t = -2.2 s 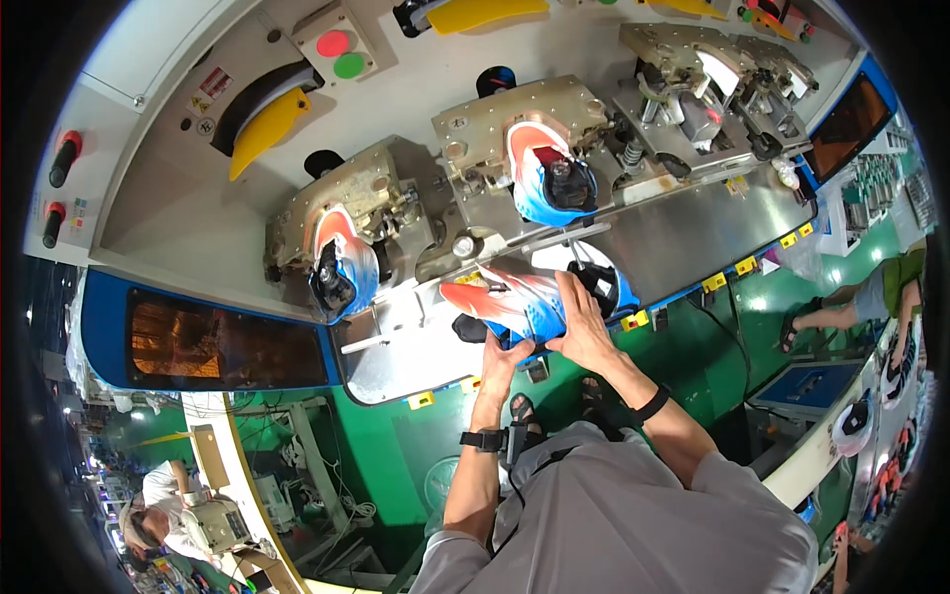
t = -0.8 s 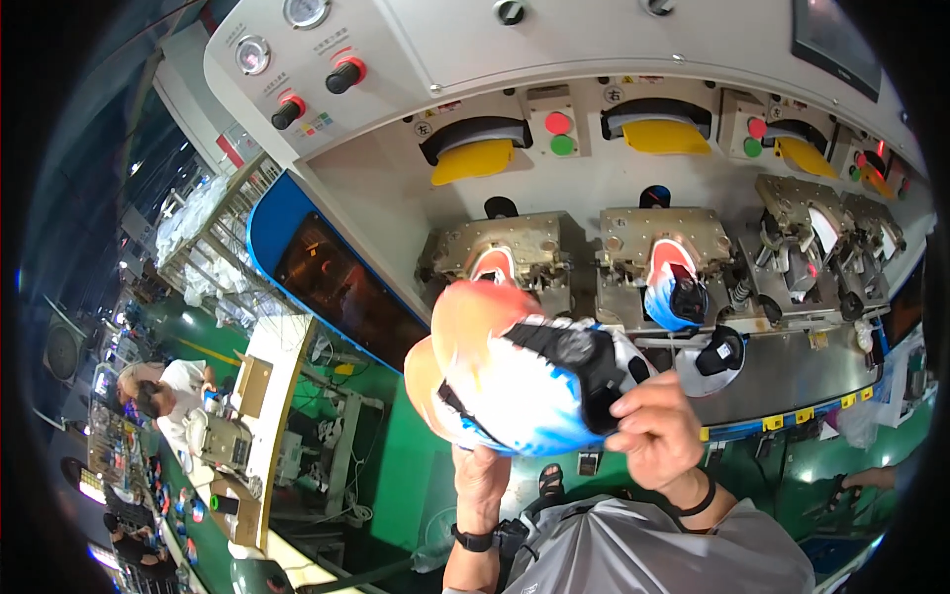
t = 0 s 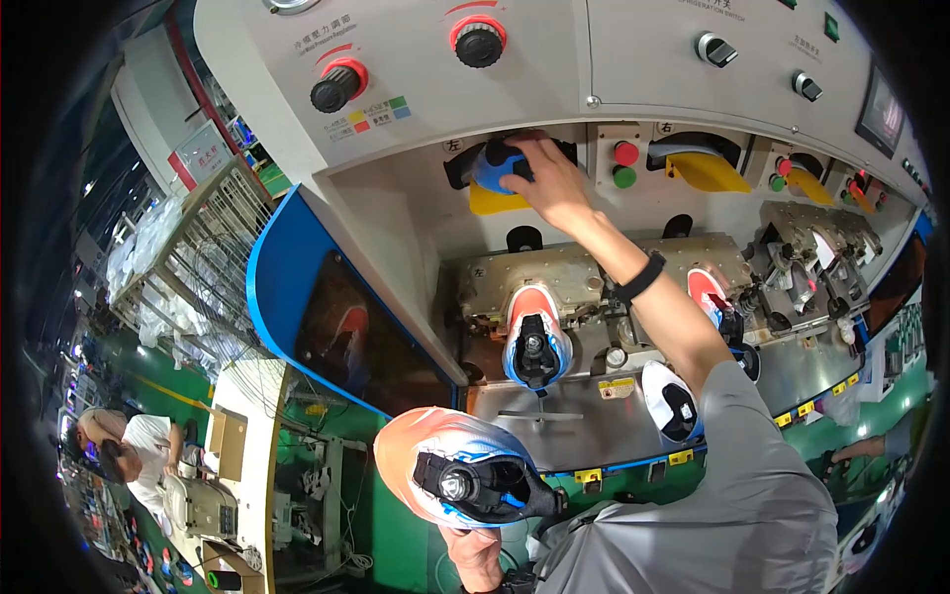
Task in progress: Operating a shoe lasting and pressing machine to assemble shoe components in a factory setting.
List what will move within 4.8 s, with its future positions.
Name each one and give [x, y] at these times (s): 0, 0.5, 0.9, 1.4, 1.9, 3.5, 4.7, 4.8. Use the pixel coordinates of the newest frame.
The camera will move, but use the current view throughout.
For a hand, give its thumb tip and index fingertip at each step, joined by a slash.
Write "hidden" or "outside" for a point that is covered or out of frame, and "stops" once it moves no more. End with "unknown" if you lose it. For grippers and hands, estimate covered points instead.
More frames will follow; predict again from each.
blue and coral shoe upper: [499, 166] [524, 163] stops
blue and coral shoe upper: [460, 469] [466, 462] [650, 458] [811, 258] [714, 158] stops
blue and coral shoe upper: hidden hidden hidden [713, 424] [647, 429] [875, 235] [811, 175] [811, 175]
blue and coral shoe upper: hidden hidden hidden hidden hidden [826, 368] [817, 346] [821, 345]
left hand: [488, 535]/[445, 473] [504, 519]/[454, 461] [672, 506]/[601, 456] [742, 460]/[705, 413] [655, 467]/[626, 419] [844, 385]/[829, 369] stops
right hand: [511, 174]/[519, 156] [608, 171]/[613, 192] [733, 484]/[731, 425] [843, 307]/[848, 293] [730, 163]/[731, 152] [888, 266]/[893, 257] [836, 198]/[830, 205] [829, 197]/[825, 206]

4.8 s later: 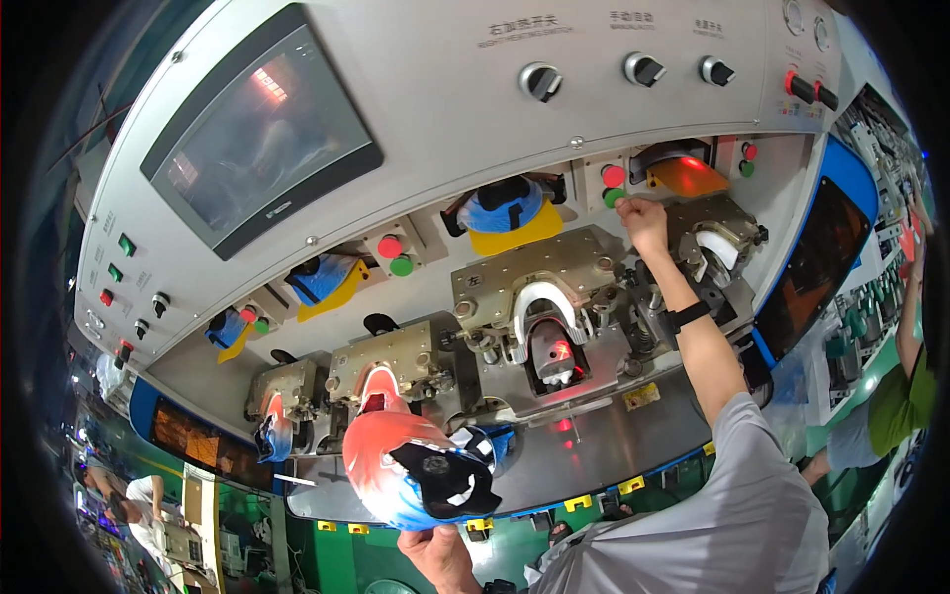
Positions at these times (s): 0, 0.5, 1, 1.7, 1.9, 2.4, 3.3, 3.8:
blue and coral shoe upper: [416, 469] [493, 409] [704, 177] [686, 160] stops
blue and coral shoe upper: [273, 429] [273, 429] [273, 429] [273, 429] [273, 429] [273, 429] [271, 434] [264, 451]
blue and coral shoe upper: [380, 394] [380, 394] [380, 394] [380, 394] [380, 394] [380, 394] [379, 412] [343, 426]
left hand: [451, 519]/[431, 496] [525, 476]/[508, 443] [571, 451]/[563, 445] [565, 481]/[566, 480] [563, 499]/[566, 499] [486, 528]/[497, 526] [262, 445]/[283, 458] [289, 484]/[266, 475]
right hand: [618, 200]/[622, 214] [552, 503]/[560, 448] [729, 203]/[736, 189] [738, 164]/[733, 171] [738, 165]/[736, 182] [716, 268]/[714, 287] [399, 454]/[386, 439] [372, 479]/[355, 459]

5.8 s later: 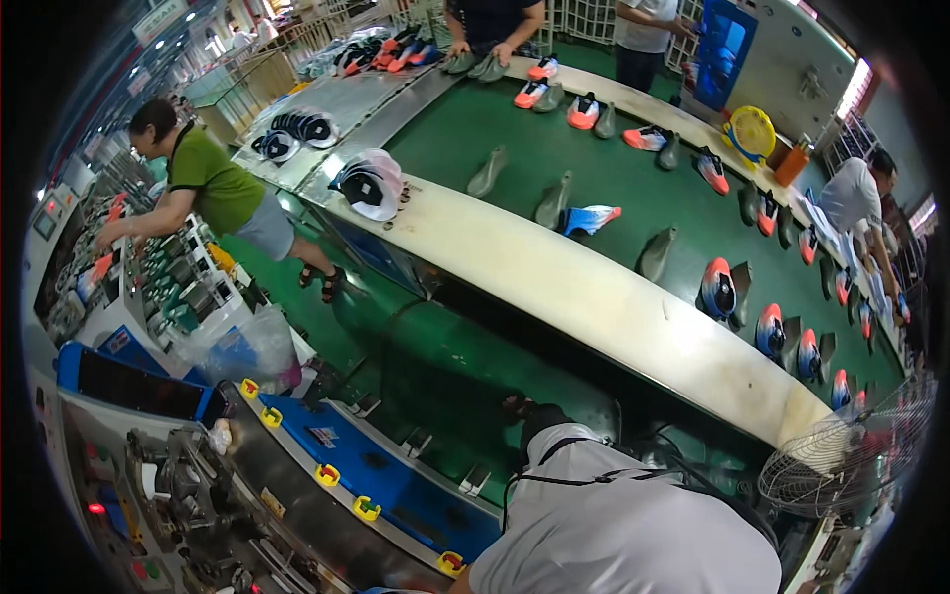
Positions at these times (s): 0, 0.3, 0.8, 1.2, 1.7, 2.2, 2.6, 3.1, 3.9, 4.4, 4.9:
blue and coral shoe upper: hidden hidden hidden hidden hidden [378, 182] [468, 154] [458, 161] [458, 161] hidden hidden
blue and coral shoe upper: hidden hidden hidden [387, 563] [526, 177] [524, 179] [524, 179] [524, 179] [524, 179] hidden hidden
stack of shoe uppers: [370, 184] [370, 184] [370, 184] [370, 184] [370, 184] [370, 184] [370, 184] [370, 184] [364, 203] [260, 314] [390, 574]
left hand: [388, 534]/[356, 511] [399, 533]/[367, 508] [412, 530]/[383, 504] [393, 511]/[365, 486] [354, 342]/[336, 321] [394, 229]/[394, 221] [382, 253]/[384, 255] [321, 292]/[334, 300] [336, 223]/[368, 216] [275, 325]/[277, 324] [380, 532]/[389, 559]
right hand: outside outside outside [451, 571]/[442, 574] [517, 213]/[515, 200] [401, 225]/[404, 197] [469, 182]/[472, 170] [413, 179]/[413, 173] [344, 197]/[351, 192] [286, 308]/[263, 286] [420, 487]/[366, 523]

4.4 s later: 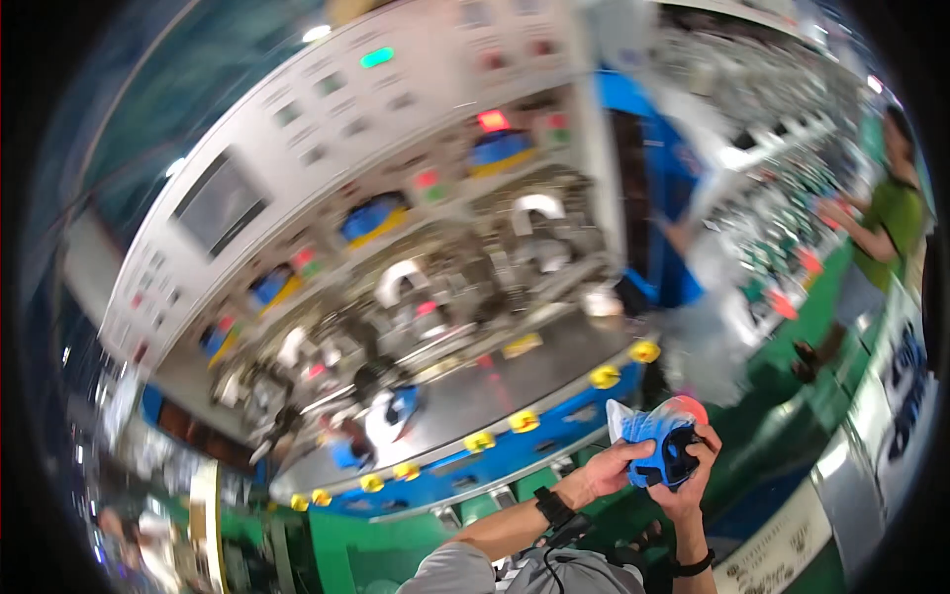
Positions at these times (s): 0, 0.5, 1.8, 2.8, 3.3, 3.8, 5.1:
blue and coral shoe upper: [215, 340] [215, 340] [215, 340] [205, 378] [248, 459] [260, 439] [264, 432]
stack of shoe uppers: [656, 441] [365, 471] [461, 394] stops
left hand: [649, 446]/[662, 433] [390, 491]/[380, 474] [401, 461]/[410, 468] [248, 554]/[265, 556] [243, 478]/[250, 473] [242, 445]/[250, 442] [253, 441]/[258, 441]
right hand: [648, 481]/[690, 449] [416, 534]/[413, 476] [532, 415]/[550, 400] [201, 380]/[200, 371] [248, 485]/[241, 472] [268, 434]/[269, 443] [271, 426]/[273, 436]

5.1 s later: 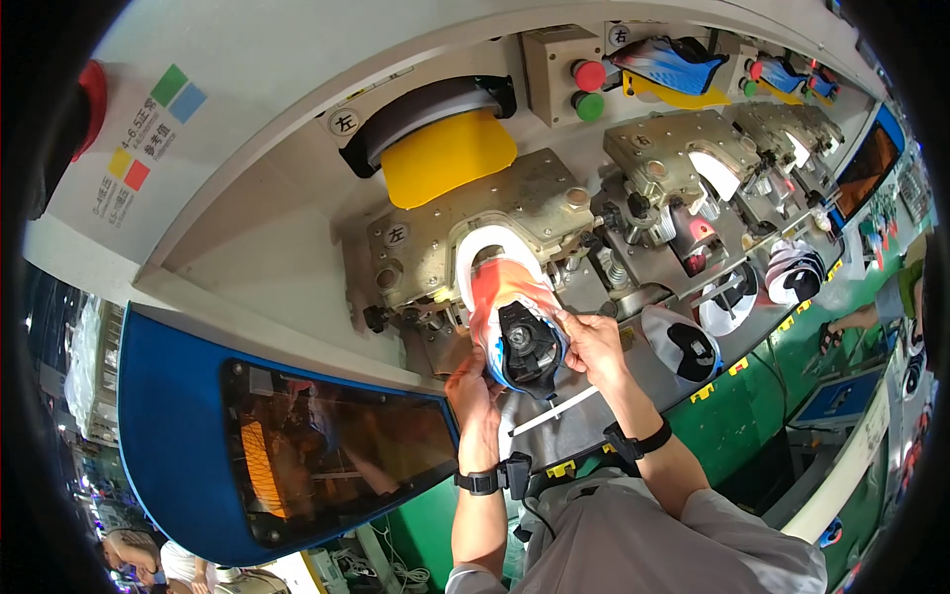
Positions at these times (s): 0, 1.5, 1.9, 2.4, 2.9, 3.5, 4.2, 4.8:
blue and coral shoe upper: [668, 65] [668, 65] [668, 65] [705, 185] [685, 285] [680, 250] stops
left hand: [475, 348]/[485, 347] [477, 345]/[483, 350] [452, 394]/[458, 390] [655, 345]/[656, 321] [668, 292]/[671, 281] [652, 260]/[657, 257] [646, 259]/[655, 254] [639, 262]/[647, 254]
right hand: [561, 310]/[555, 329] [552, 319]/[548, 336] [664, 216]/[662, 202] [752, 238]/[755, 225] [764, 268]/[751, 279] [719, 239]/[720, 262] [716, 239]/[716, 259] [709, 242]/[707, 258]

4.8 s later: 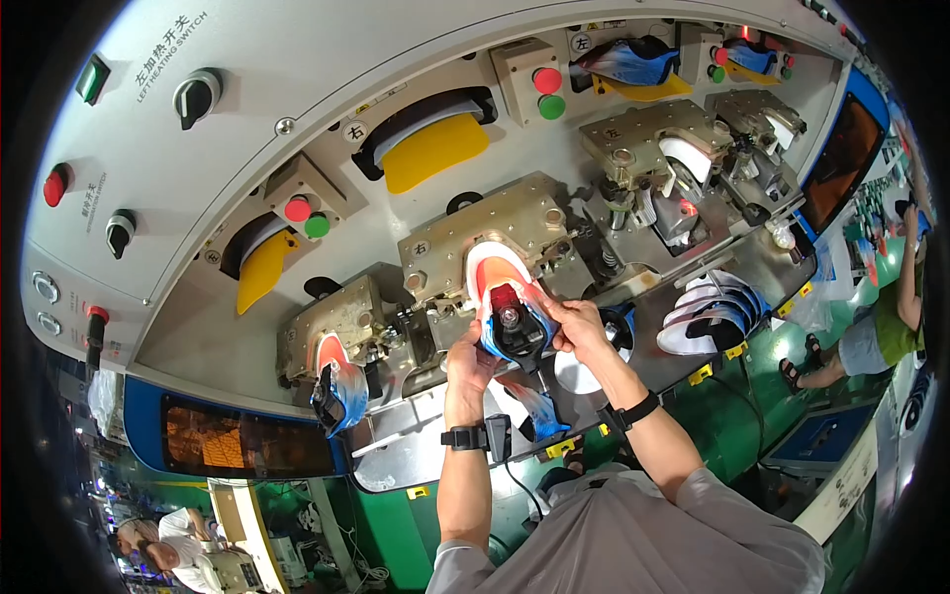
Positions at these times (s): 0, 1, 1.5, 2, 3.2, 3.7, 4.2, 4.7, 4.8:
blue and coral shoe upper: [631, 62] [635, 62] [699, 260] [677, 230] [670, 231] [665, 236] [699, 221] stops
blue and coral shoe upper: [750, 58] [750, 58] [750, 58] [750, 58] [750, 58] [750, 58] [750, 58] [779, 99] [809, 161]
left hand: [471, 323]/[484, 313] [481, 372]/[497, 369] [650, 287]/[655, 276] [641, 245]/[647, 241] [632, 245]/[639, 239] [629, 253]/[634, 246] [616, 277]/[624, 281] [758, 220]/[743, 222] [763, 209]/[761, 210]
right hand: [546, 298]/[546, 315] [662, 69]/[660, 48] [752, 330]/[751, 300] [712, 222]/[710, 244] [703, 223]/[697, 241] [698, 230]/[695, 248] [762, 144]/[761, 129] [798, 126]/[798, 116] [827, 200]/[830, 186]

